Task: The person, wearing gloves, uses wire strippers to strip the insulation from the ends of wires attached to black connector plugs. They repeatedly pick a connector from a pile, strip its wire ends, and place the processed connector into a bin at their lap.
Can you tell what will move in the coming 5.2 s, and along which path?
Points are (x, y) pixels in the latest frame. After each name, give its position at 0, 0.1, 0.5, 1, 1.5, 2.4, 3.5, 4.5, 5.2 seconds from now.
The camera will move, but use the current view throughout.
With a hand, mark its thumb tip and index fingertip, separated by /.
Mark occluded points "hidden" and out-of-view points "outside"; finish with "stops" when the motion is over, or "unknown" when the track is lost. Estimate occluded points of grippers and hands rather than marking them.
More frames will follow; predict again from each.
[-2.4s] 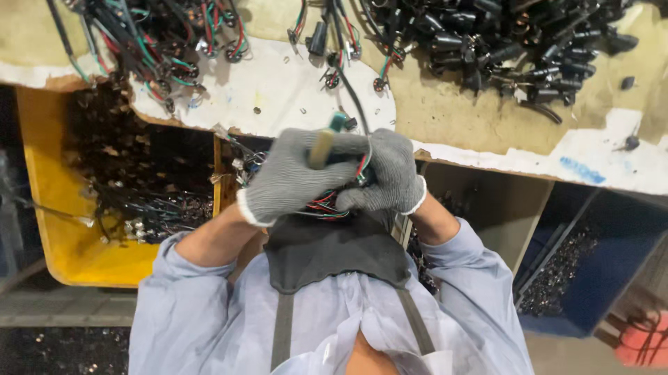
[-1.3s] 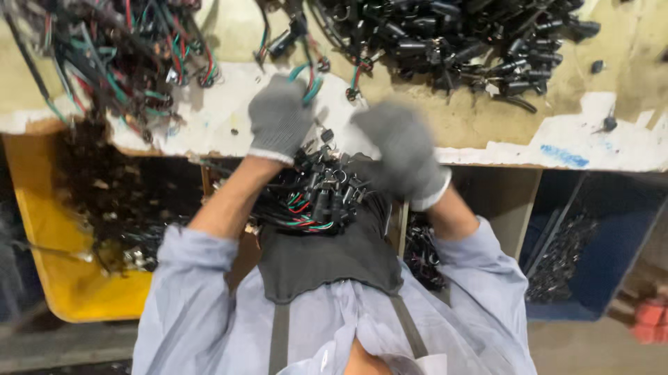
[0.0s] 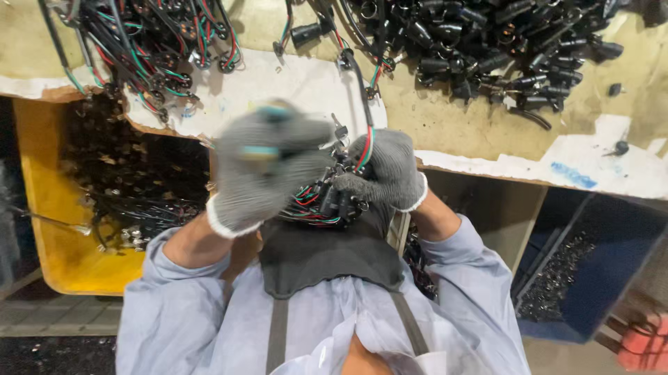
teal-handled wire strippers: (266, 130) (176, 169) (382, 179) (293, 100) (296, 67) (210, 176) (293, 95) (278, 204) (260, 97)
black-sleeved wire harness: (363, 102) (355, 113) hidden hidden hidden hidden hidden hidden hidden
black-sleeved wire harness: hidden hidden hidden (300, 46) (296, 18) (350, 121) hidden hidden hidden
black-sleeved wire harness: hidden hidden (335, 26) (335, 26) (335, 26) (335, 26) (306, 46) (334, 114) hidden
black-sleeved wire harness: (288, 19) (288, 19) (288, 19) (288, 19) (288, 19) (288, 19) (288, 19) (288, 19) (250, 36)
black connector plug: (353, 170) (345, 184) hidden hidden hidden hidden hidden hidden hidden
black connector plug: hidden hidden hidden hidden (441, 82) (343, 188) hidden hidden hidden
left hand: (310, 160)/(315, 125) (275, 190)/(269, 155) (391, 212)/(407, 186) (310, 109)/(307, 104) (305, 82)/(303, 70) (301, 191)/(299, 176) (308, 118)/(300, 105) (339, 225)/(342, 207) (280, 111)/(275, 104)
right hand: (332, 191)/(346, 155) (324, 202)/(343, 174) (323, 240)/(324, 194) (418, 75)/(431, 64) (433, 83)/(446, 70) (328, 199)/(343, 177) (465, 49)/(465, 36) (323, 196)/(334, 180) (292, 45)/(296, 30)

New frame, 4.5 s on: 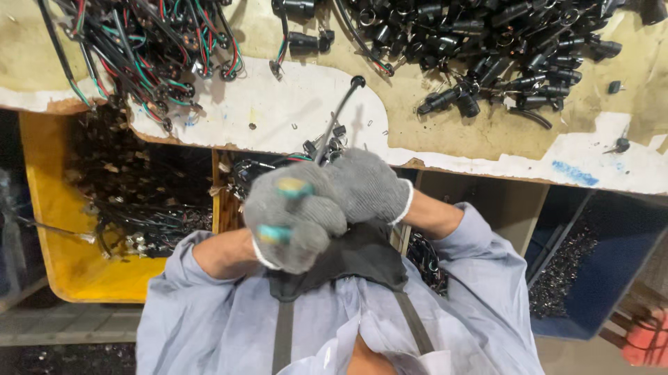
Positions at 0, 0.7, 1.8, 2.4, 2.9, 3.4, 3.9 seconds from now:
teal-handled wire strippers: (282, 210) (261, 103) (309, 146) (355, 339) (349, 71) (282, 97) (287, 142)
black-sleeved wire harness: (284, 31) (250, 44) (342, 125) (293, 169) hidden hidden hidden
black-sleeved wire harness: hidden hidden hidden hidden (331, 29) (302, 50) (345, 106)
black connector plug: (304, 44) hidden (346, 172) hidden hidden hidden hidden
black connector plug: (440, 101) (440, 101) (440, 101) (440, 101) (440, 101) (460, 100) (369, 161)
left hand: (342, 230)/(345, 212) (281, 117)/(276, 110) (333, 167)/(341, 135) (351, 313)/(369, 309) (359, 83)/(343, 79) (288, 118)/(289, 103) (328, 165)/(330, 139)
right hand: (325, 200)/(336, 184) (292, 52)/(295, 37) (328, 201)/(323, 150) (325, 222)/(322, 207) (407, 123)/(429, 108) (452, 98)/(476, 77) (346, 164)/(361, 146)

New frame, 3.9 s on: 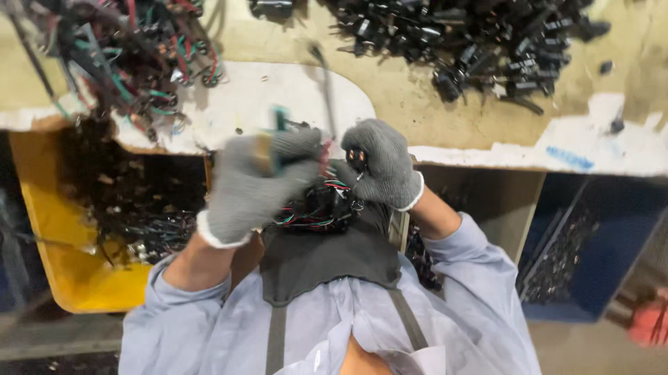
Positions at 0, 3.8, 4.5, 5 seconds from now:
teal-handled wire strippers: (271, 146) (222, 24) (283, 106) (255, 114)
black-sleeved wire harness: (329, 104) (276, 199) stops
black-sleeved wire harness: hidden hidden (306, 72) (312, 97)
bunch of wire harnesses: hidden (288, 51) (275, 44) (275, 44)
black connector plug: hidden (399, 20) (380, 139) (360, 164)
left hand: (314, 166)/(315, 140) (245, 19)/(231, 24) (285, 126)/(286, 111) (297, 150)/(301, 133)
right hand: (335, 163)/(348, 144) (365, 10)/(377, 7) (359, 136)/(373, 130) (334, 171)/(351, 152)

